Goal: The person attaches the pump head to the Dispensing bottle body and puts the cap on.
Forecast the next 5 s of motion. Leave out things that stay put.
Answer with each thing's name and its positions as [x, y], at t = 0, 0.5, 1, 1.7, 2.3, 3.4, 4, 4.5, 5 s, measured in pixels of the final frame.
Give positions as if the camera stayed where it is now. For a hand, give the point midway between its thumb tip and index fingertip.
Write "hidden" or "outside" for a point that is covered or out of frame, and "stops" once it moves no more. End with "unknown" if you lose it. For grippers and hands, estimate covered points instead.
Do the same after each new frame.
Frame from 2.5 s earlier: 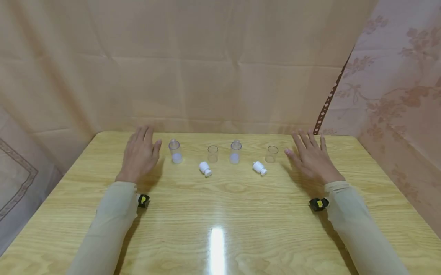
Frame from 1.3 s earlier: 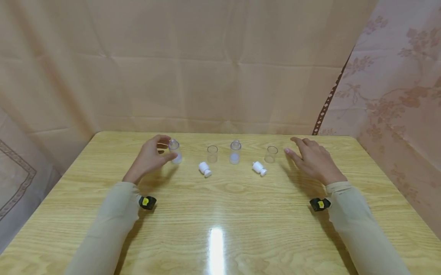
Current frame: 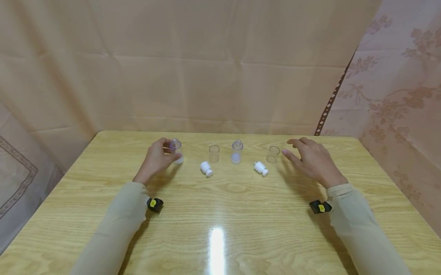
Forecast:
clear plastic bottle body: [177, 150] [178, 150] [177, 149] [177, 146] [176, 147] [177, 147] [178, 148] [183, 149] [193, 152]
white pump head: [207, 169] [207, 169] [207, 169] [207, 169] [207, 169] [204, 167] [203, 168] [218, 167] [233, 164]
left hand: [178, 149] [179, 147] [179, 145] [178, 144] [178, 144] [178, 145] [180, 146] [186, 148] [196, 151]
right hand: [286, 147] [276, 153] [254, 161] [223, 164] [213, 165] [207, 170] [209, 170] [220, 168] [234, 167]

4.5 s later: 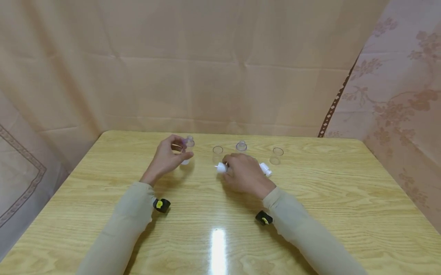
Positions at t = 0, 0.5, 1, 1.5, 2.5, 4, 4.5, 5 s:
clear plastic bottle body: [187, 150] [197, 153] [205, 156] [210, 161] [213, 163] [219, 168] stops
white pump head: [222, 167] [237, 164] [242, 162] [243, 160] [243, 159] [240, 159] [238, 161] [237, 163]
left hand: [190, 148] [200, 152] [209, 157] [214, 163] [217, 165] [223, 170] stops
right hand: [224, 169] [238, 168] [243, 165] [244, 163] [244, 160] [239, 159] [238, 162] [237, 164]

